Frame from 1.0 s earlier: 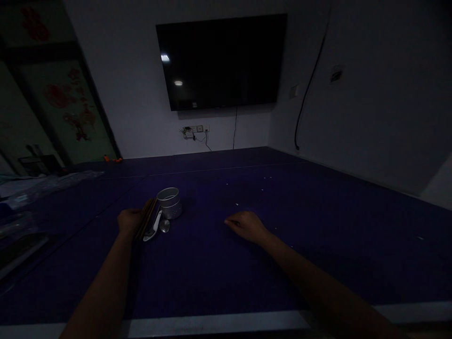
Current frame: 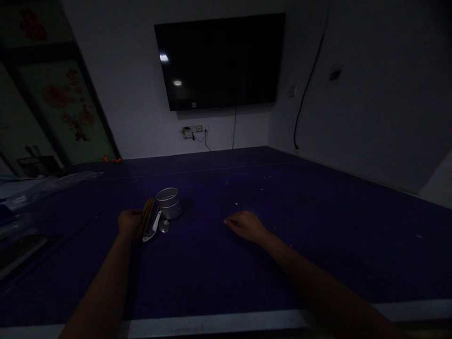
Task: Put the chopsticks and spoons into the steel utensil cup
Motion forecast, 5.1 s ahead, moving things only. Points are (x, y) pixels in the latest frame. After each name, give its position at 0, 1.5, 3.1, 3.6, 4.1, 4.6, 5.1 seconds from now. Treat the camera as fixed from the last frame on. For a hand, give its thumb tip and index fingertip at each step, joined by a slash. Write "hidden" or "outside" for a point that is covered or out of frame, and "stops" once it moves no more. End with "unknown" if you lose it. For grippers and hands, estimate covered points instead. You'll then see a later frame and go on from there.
left hand: (145, 214)/(144, 214) (157, 219)/(156, 220) (157, 206)/(153, 206) (223, 215)/(226, 211) (225, 221)/(230, 220) (224, 218)/(228, 217) (176, 203)/(165, 204)
right hand: (225, 222)/(228, 228) (224, 223)/(225, 228) (224, 223)/(227, 228) (233, 213)/(229, 208) (231, 217)/(228, 217) stops

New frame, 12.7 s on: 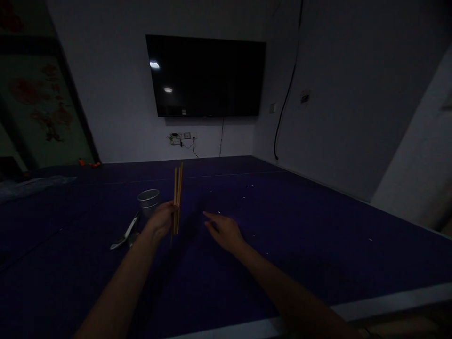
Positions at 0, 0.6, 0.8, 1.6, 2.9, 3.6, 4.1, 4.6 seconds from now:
right hand: (207, 225)/(202, 214) (190, 251)/(188, 223) (190, 251)/(188, 224) (192, 255)/(190, 227) (192, 258)/(188, 234) (192, 258)/(188, 239) (192, 259)/(187, 240) (192, 259)/(188, 236)

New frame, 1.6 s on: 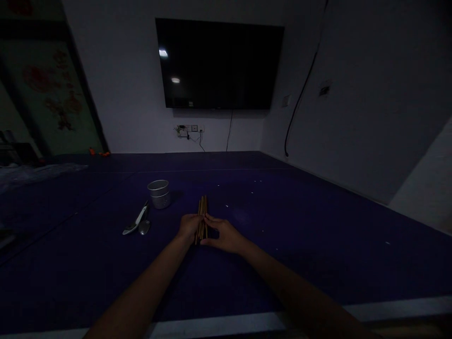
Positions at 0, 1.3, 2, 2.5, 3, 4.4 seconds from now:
left hand: (207, 215)/(205, 218) (199, 214)/(199, 220) (199, 215)/(196, 221) (200, 215)/(196, 220) (199, 215)/(196, 219) (199, 208)/(198, 216)
right hand: (201, 246)/(199, 218) (200, 249)/(196, 226) (200, 249)/(197, 231) (200, 250)/(195, 231) (200, 249)/(196, 227) (199, 248)/(194, 237)

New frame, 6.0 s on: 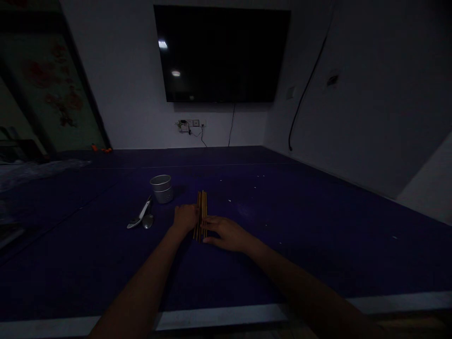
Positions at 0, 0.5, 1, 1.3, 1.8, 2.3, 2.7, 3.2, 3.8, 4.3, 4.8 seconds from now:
right hand: (203, 244)/(198, 233) (203, 244)/(197, 230) (201, 247)/(197, 241) (200, 252)/(198, 248) (200, 253)/(198, 249) (200, 250)/(197, 243) (202, 241)/(197, 232) (201, 246)/(196, 234) (201, 246)/(197, 235) (202, 250)/(197, 236) (201, 252)/(195, 236)

